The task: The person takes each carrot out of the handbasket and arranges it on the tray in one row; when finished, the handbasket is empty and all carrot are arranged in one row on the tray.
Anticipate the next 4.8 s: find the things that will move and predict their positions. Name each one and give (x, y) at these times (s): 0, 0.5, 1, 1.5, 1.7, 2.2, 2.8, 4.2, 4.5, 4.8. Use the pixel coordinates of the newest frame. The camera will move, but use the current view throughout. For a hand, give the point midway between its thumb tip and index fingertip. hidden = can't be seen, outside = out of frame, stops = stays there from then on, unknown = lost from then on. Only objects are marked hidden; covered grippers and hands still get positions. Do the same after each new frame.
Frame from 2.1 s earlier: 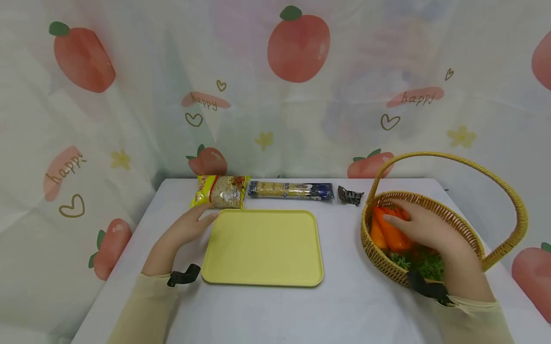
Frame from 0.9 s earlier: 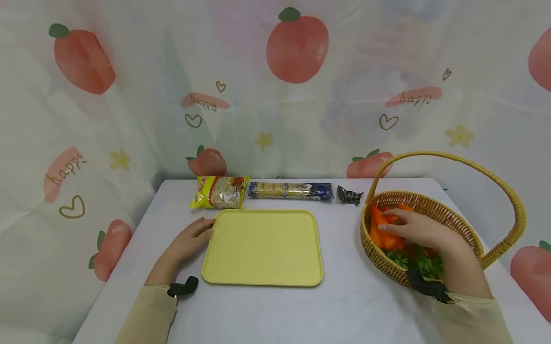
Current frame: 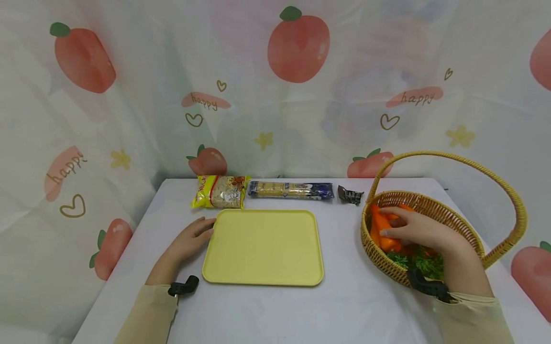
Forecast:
orange carrot with green leaves: (382, 229) (386, 227) (391, 222) (376, 222) (362, 222) (315, 221) (259, 227) (218, 241) stops
right hand: (387, 221) (391, 220) (398, 212) (384, 212) (369, 214) (321, 212) (267, 217) (226, 230) stops

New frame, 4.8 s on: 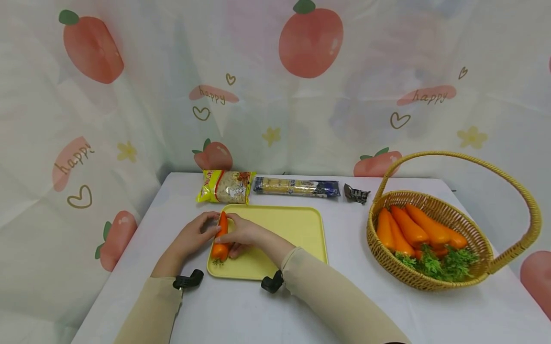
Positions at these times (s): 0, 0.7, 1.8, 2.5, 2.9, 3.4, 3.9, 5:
orange carrot with green leaves: (409, 226) (409, 226) (409, 226) (409, 226) (409, 226) (400, 227) (398, 226) (390, 223)
right hand: (231, 226) (248, 213) (395, 202) (419, 208) (419, 208) (409, 210) (404, 214) (397, 212)

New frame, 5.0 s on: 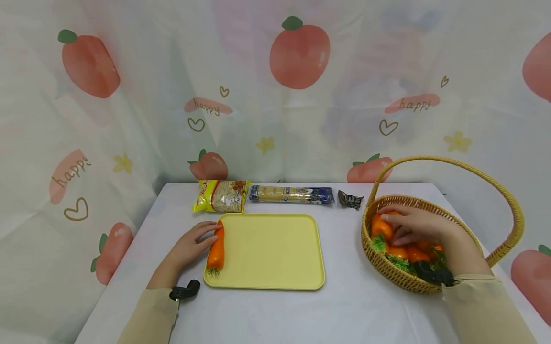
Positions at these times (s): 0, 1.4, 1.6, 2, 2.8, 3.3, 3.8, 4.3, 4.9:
orange carrot with green leaves: (382, 226) (393, 218) (390, 218) (373, 221) (319, 219) (286, 225) (259, 232) (240, 240) (230, 243)
right hand: (389, 216) (400, 205) (397, 207) (382, 210) (327, 209) (294, 214) (268, 223) (248, 230) (238, 235)

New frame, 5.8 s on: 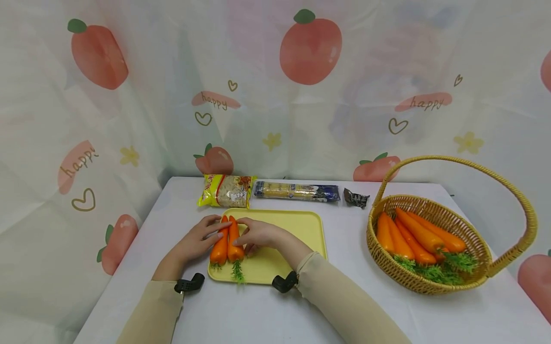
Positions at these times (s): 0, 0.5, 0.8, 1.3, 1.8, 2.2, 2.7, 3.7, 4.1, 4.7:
right hand: (244, 232) (250, 225) (267, 218) (320, 211) (391, 206) (417, 206) (427, 213) (419, 221) stops

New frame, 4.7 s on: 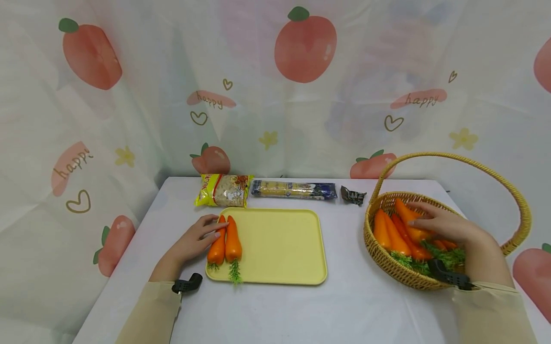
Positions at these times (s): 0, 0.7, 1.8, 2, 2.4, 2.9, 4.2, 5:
orange carrot with green leaves: (412, 221) (414, 215) (395, 215) (384, 216) (360, 214) (328, 217) (274, 227) (253, 233)
right hand: (413, 214) (415, 206) (398, 201) (388, 202) (363, 203) (333, 205) (280, 215) (261, 223)

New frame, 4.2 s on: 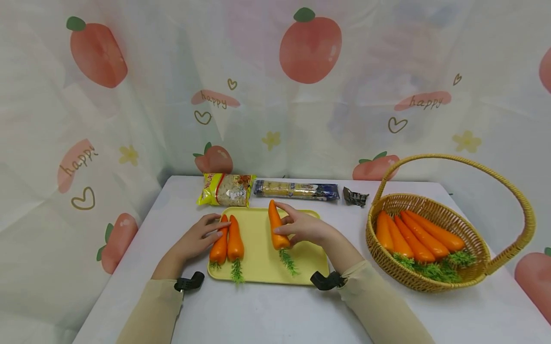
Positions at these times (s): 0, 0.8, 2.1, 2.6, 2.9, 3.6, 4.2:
orange carrot with green leaves: (277, 226) (256, 233) (248, 237) stops
right hand: (283, 215) (264, 223) (257, 229) stops

